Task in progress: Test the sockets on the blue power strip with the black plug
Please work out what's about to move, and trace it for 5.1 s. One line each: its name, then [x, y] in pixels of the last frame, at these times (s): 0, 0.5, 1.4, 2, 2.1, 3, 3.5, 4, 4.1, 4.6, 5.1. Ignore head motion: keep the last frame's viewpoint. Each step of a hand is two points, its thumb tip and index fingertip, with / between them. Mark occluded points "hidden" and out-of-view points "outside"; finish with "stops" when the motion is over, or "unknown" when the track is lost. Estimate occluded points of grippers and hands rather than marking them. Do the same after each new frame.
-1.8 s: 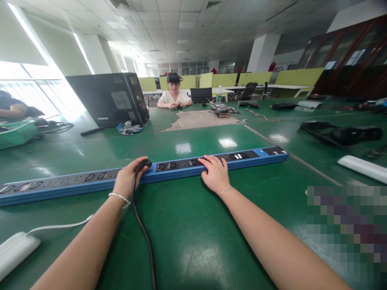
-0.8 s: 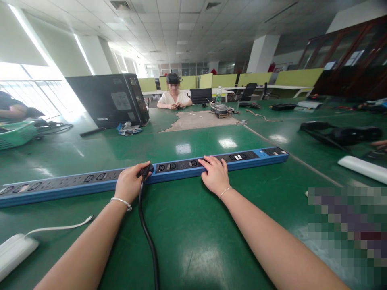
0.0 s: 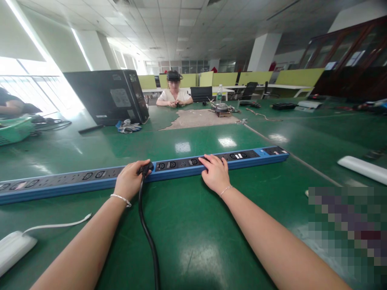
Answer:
black plug with cable: [147, 168] [147, 167] [147, 167] [96, 163] [100, 164] [107, 168] [108, 169] stops
left hand: [149, 170]/[148, 162] [152, 169]/[149, 161] [153, 169]/[149, 162] [98, 163]/[93, 157] [102, 165]/[98, 159] [108, 168]/[106, 162] [111, 169]/[107, 164] [114, 173]/[109, 165] stops

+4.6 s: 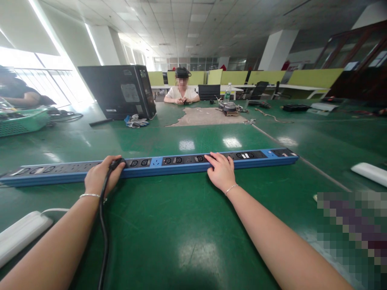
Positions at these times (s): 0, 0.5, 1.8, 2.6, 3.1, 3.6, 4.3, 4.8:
black plug with cable: [119, 163] [118, 164] [123, 158] [153, 159] [155, 161] stops
left hand: [124, 164]/[118, 158] [122, 166]/[118, 157] [126, 161]/[121, 152] [156, 161]/[155, 154] stops

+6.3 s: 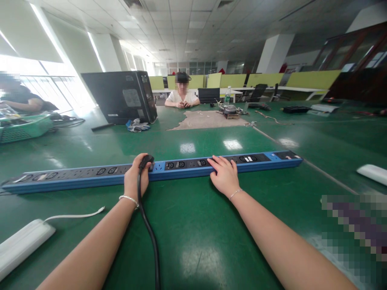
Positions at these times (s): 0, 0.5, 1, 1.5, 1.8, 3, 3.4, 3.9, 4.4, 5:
black plug with cable: [148, 160] [184, 157] [191, 157] [191, 159] [192, 160] [194, 164] stops
left hand: [148, 162]/[146, 154] [185, 162]/[184, 153] [193, 160]/[190, 155] [193, 161]/[192, 156] [193, 161]/[192, 157] [196, 164]/[195, 161] [191, 176]/[192, 158] [189, 171]/[182, 159] stops

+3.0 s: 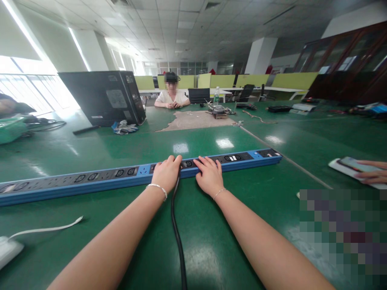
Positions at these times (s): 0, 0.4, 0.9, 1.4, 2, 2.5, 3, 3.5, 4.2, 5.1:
black plug with cable: [179, 166] [179, 165] [178, 167] [177, 170] [177, 167] [178, 165] [224, 148] [223, 154] [220, 158] [220, 157]
left hand: [181, 166]/[180, 163] [177, 178]/[177, 160] [174, 173]/[168, 161] [174, 174]/[168, 161] [172, 172]/[168, 161] [175, 174]/[168, 162] [176, 174]/[168, 162] unknown
right hand: [201, 173]/[194, 161] [201, 173]/[194, 161] [177, 177]/[174, 164] [176, 172]/[171, 164] [174, 169]/[174, 158] [177, 166]/[177, 159] [223, 150]/[223, 144] [221, 153]/[220, 149] [218, 159]/[215, 154] [218, 160]/[216, 155]

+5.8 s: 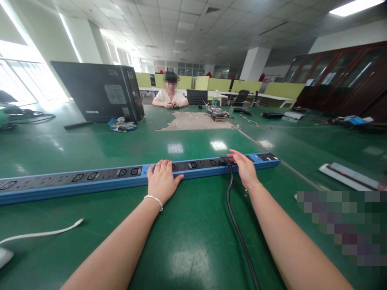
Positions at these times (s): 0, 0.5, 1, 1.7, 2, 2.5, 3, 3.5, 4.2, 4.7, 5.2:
black plug with cable: [224, 160] [225, 160] [224, 159] [252, 154] [251, 154] [251, 155] [250, 155] stops
right hand: [234, 156]/[228, 151] [225, 160]/[221, 160] [224, 162]/[222, 157] [254, 153]/[255, 159] [252, 153]/[256, 156] [251, 153]/[256, 155] [250, 154]/[254, 155] [249, 155]/[254, 159] [246, 156]/[251, 158] stops

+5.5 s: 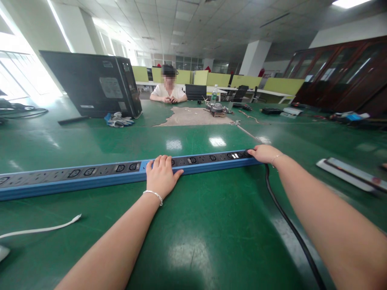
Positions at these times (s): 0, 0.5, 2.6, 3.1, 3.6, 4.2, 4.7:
black plug with cable: [250, 151] [262, 146] [257, 151] [256, 151] [257, 150] [257, 152] [258, 149]
right hand: [248, 151]/[253, 155] [261, 145]/[265, 150] [254, 150]/[256, 155] [254, 150]/[258, 154] [254, 151]/[256, 155] [255, 152]/[259, 155] [259, 147]/[261, 155]

